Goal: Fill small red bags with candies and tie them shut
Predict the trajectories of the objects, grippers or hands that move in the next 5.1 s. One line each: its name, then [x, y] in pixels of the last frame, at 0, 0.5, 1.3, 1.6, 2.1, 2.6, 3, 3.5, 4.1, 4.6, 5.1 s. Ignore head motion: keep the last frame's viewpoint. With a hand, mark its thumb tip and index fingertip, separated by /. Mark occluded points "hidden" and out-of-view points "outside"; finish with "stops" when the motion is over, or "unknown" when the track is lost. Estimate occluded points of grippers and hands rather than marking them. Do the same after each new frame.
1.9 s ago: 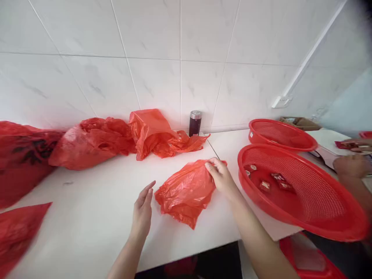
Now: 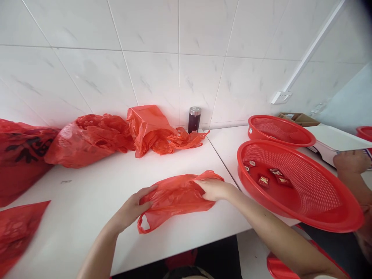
small red plastic bag: [177, 197] [175, 235] [178, 230] [178, 218] [178, 214] [182, 226] [176, 210] [176, 209] [176, 209] [177, 212] [166, 215]
red plastic colander basket: [296, 184] [292, 179] [247, 174] stops
handful of red wrapped candies: [249, 165] [249, 165] [213, 167] [215, 167] [215, 163] [178, 206] [181, 198] stops
handful of red and gold wrapped candies: [275, 177] [275, 177] [275, 177] [275, 177] [275, 177] [275, 177] [275, 177] [223, 181] [234, 186] [198, 179] [160, 214]
left hand: [154, 202]/[159, 185] [152, 203]/[158, 201] [150, 206]/[156, 200] [151, 202]/[154, 190] [157, 216]/[150, 192] [163, 213]/[160, 190] [156, 207]/[151, 187] [149, 218]/[140, 197] [146, 223]/[137, 200] [149, 227]/[150, 221] [119, 224]/[119, 238]
right hand: [205, 197]/[192, 187] [262, 195]/[257, 186] [213, 177]/[212, 161] [214, 175]/[213, 159] [219, 166]/[213, 163] [185, 207]/[172, 206] [216, 166]/[210, 154] [221, 188]/[216, 179] [239, 190]/[234, 185] [200, 188]/[196, 178] [200, 183]/[189, 182]

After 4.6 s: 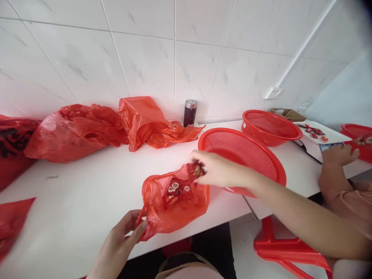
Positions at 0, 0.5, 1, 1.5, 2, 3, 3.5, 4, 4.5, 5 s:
small red plastic bag: [174, 203] [164, 206] [128, 183] [145, 196] [138, 199] [150, 194] [151, 185] [157, 181] [159, 175] [160, 180]
handful of red and gold wrapped candies: [196, 170] [158, 205] hidden hidden hidden hidden hidden hidden hidden hidden
left hand: [147, 218]/[148, 213] [116, 217]/[116, 231] [63, 188]/[55, 157] [63, 144]/[83, 130] [145, 152]/[150, 164] [138, 169]/[152, 152] [119, 197]/[130, 191] [135, 179]/[141, 175] [141, 173]/[145, 169] [147, 171]/[153, 168]
right hand: [198, 179]/[193, 169] [196, 175]/[185, 174] [190, 136]/[181, 126] [189, 120]/[179, 111] [123, 147]/[112, 134] [149, 156]/[150, 163] [165, 155]/[166, 158] [170, 160]/[173, 161] [172, 158]/[173, 158] [163, 171]/[168, 164]

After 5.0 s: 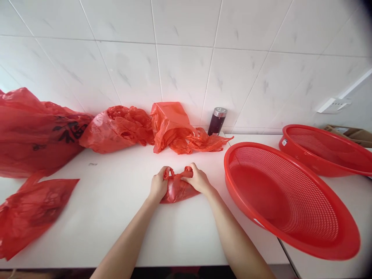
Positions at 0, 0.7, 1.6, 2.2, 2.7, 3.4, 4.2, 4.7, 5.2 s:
small red plastic bag: [178, 188] [176, 187] [185, 181] [99, 206] [38, 205] hidden hidden hidden hidden
red plastic colander basket: [328, 151] [328, 151] [328, 151] [328, 151] [328, 151] [328, 151] [332, 150] [348, 129] [292, 229]
left hand: [166, 176]/[173, 173] [156, 175]/[161, 175] [181, 175]/[180, 173] [102, 188]/[96, 190] [25, 200]/[13, 196] [191, 185]/[193, 175] [206, 191]/[205, 186] [255, 185]/[244, 170] [204, 160]/[201, 153]
right hand: [182, 179]/[188, 172] [185, 170]/[194, 172] [202, 160]/[203, 165] [198, 163]/[201, 162] [196, 164]/[199, 162] [199, 172]/[196, 167] [323, 163]/[340, 167] outside outside

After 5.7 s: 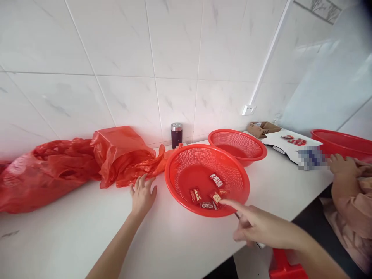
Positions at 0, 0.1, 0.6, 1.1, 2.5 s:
dark thermos with steel lid: [177, 136] [177, 136] [175, 137] [171, 134] outside
left hand: [154, 186]/[154, 179] [155, 188]/[157, 183] [154, 188]/[158, 185] [153, 187]/[155, 180] outside
right hand: [234, 234]/[222, 202] [231, 217]/[215, 187] [171, 130]/[180, 120] [164, 129]/[172, 116] unknown

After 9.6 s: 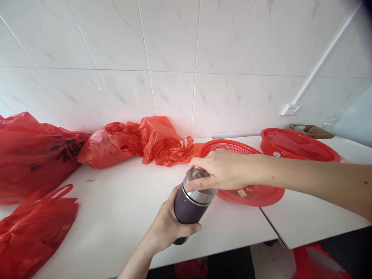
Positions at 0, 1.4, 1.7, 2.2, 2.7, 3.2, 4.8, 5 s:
small red plastic bag: [177, 153] [177, 153] [177, 153] [177, 153] [177, 153] [174, 146] [168, 181] [160, 185]
dark thermos with steel lid: [192, 201] [186, 208] [181, 145] [202, 129] stops
left hand: [200, 226]/[190, 185] [196, 221]/[191, 189] [168, 179]/[160, 169] [174, 185]/[173, 180] [174, 184]/[174, 181] [175, 184]/[175, 180] [144, 195]/[153, 197] [143, 212]/[142, 213]
right hand: [192, 191]/[196, 178] [182, 194]/[178, 177] [182, 131]/[183, 125] [197, 122]/[203, 119] [196, 123]/[199, 118] [185, 141]/[185, 138] [175, 189]/[166, 188] [191, 181]/[178, 171]

